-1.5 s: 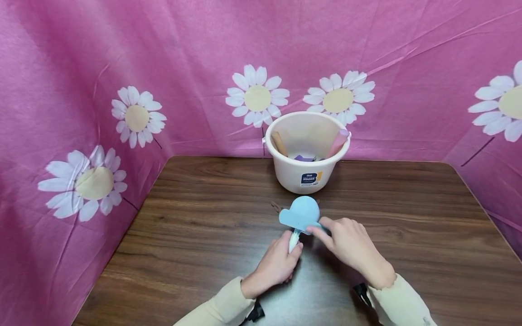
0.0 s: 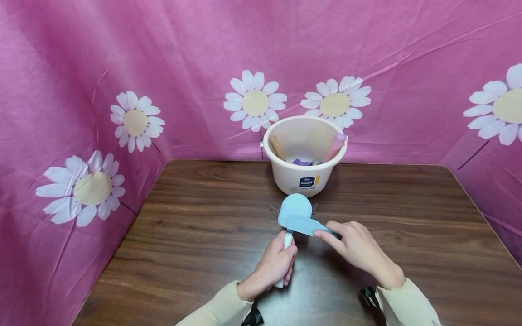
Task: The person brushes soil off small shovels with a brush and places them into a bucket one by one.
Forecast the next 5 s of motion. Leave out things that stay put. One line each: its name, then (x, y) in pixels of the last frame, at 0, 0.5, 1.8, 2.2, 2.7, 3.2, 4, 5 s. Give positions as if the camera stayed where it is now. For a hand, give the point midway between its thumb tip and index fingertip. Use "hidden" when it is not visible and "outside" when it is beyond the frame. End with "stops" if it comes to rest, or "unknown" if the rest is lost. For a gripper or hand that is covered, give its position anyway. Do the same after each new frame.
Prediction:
small light blue shovel with white handle: (290, 232) (292, 227) (296, 228) (296, 236) (303, 234) (297, 238) (296, 226) (295, 229)
blue brush with white bristles: (316, 228) (326, 206) (317, 213) (303, 226) (327, 203) (301, 229) (333, 202) (329, 211)
right hand: (332, 240) (340, 219) (333, 226) (321, 236) (339, 217) (319, 238) (350, 217) (343, 226)

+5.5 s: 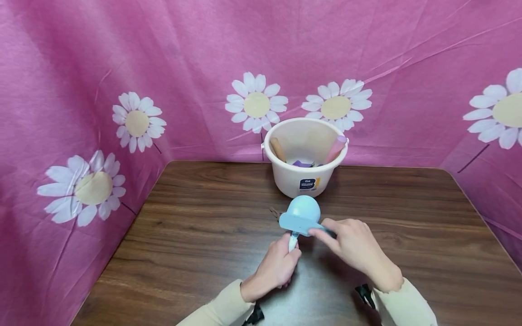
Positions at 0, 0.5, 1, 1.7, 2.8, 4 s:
small light blue shovel with white handle: (295, 235) (298, 233) (290, 236) (296, 230) (299, 237) (284, 227)
blue brush with white bristles: (309, 227) (325, 209) (314, 229) (322, 215) (334, 212) (350, 214)
left hand: (302, 254) (302, 258) (299, 256) (304, 257) (306, 261) (287, 239)
right hand: (329, 237) (339, 223) (333, 241) (337, 229) (347, 226) (365, 225)

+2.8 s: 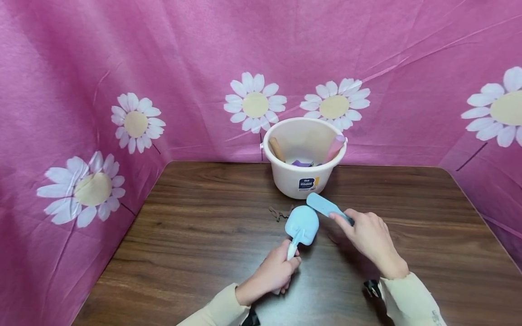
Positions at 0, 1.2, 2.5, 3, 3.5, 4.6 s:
small light blue shovel with white handle: (298, 236) (283, 226) (294, 155) (300, 148) (295, 161) (295, 161)
blue brush with white bristles: (333, 211) (349, 213) (357, 215) (357, 215) (360, 215) (372, 225)
left hand: (306, 260) (286, 238) (291, 166) (300, 157) (281, 146) (253, 187)
right hand: (346, 224) (363, 224) (371, 228) (372, 227) (375, 228) (390, 235)

